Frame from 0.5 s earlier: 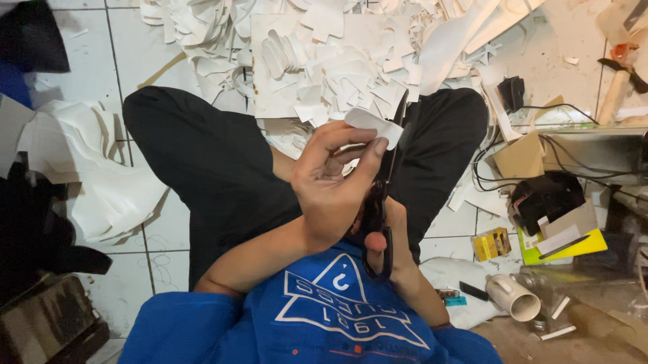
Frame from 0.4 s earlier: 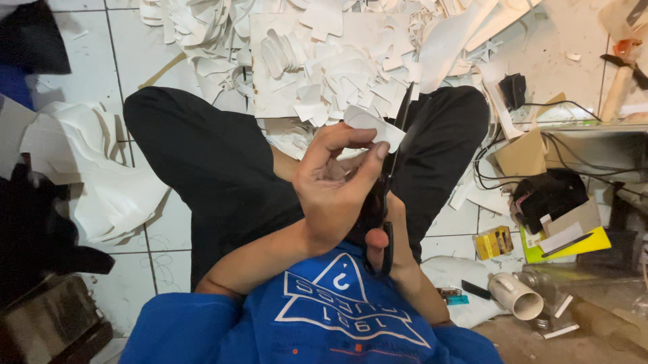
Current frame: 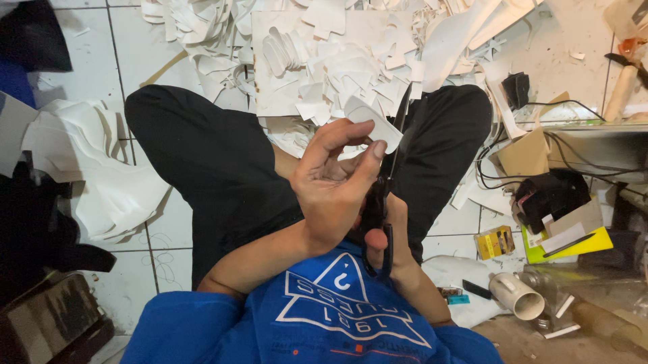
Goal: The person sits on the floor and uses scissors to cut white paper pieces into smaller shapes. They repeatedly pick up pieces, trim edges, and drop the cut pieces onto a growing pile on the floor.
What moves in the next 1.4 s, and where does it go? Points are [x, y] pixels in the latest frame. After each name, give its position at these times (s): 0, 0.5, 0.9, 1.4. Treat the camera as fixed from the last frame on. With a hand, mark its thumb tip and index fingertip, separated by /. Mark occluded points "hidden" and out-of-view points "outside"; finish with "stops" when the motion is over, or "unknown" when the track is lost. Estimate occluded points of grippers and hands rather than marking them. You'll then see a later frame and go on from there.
small white paper piece: [374, 122] [378, 114] [384, 113] [384, 110]
left hand: [379, 147]/[368, 128] [375, 148]/[367, 117] [373, 146]/[370, 112] [375, 142]/[371, 103]

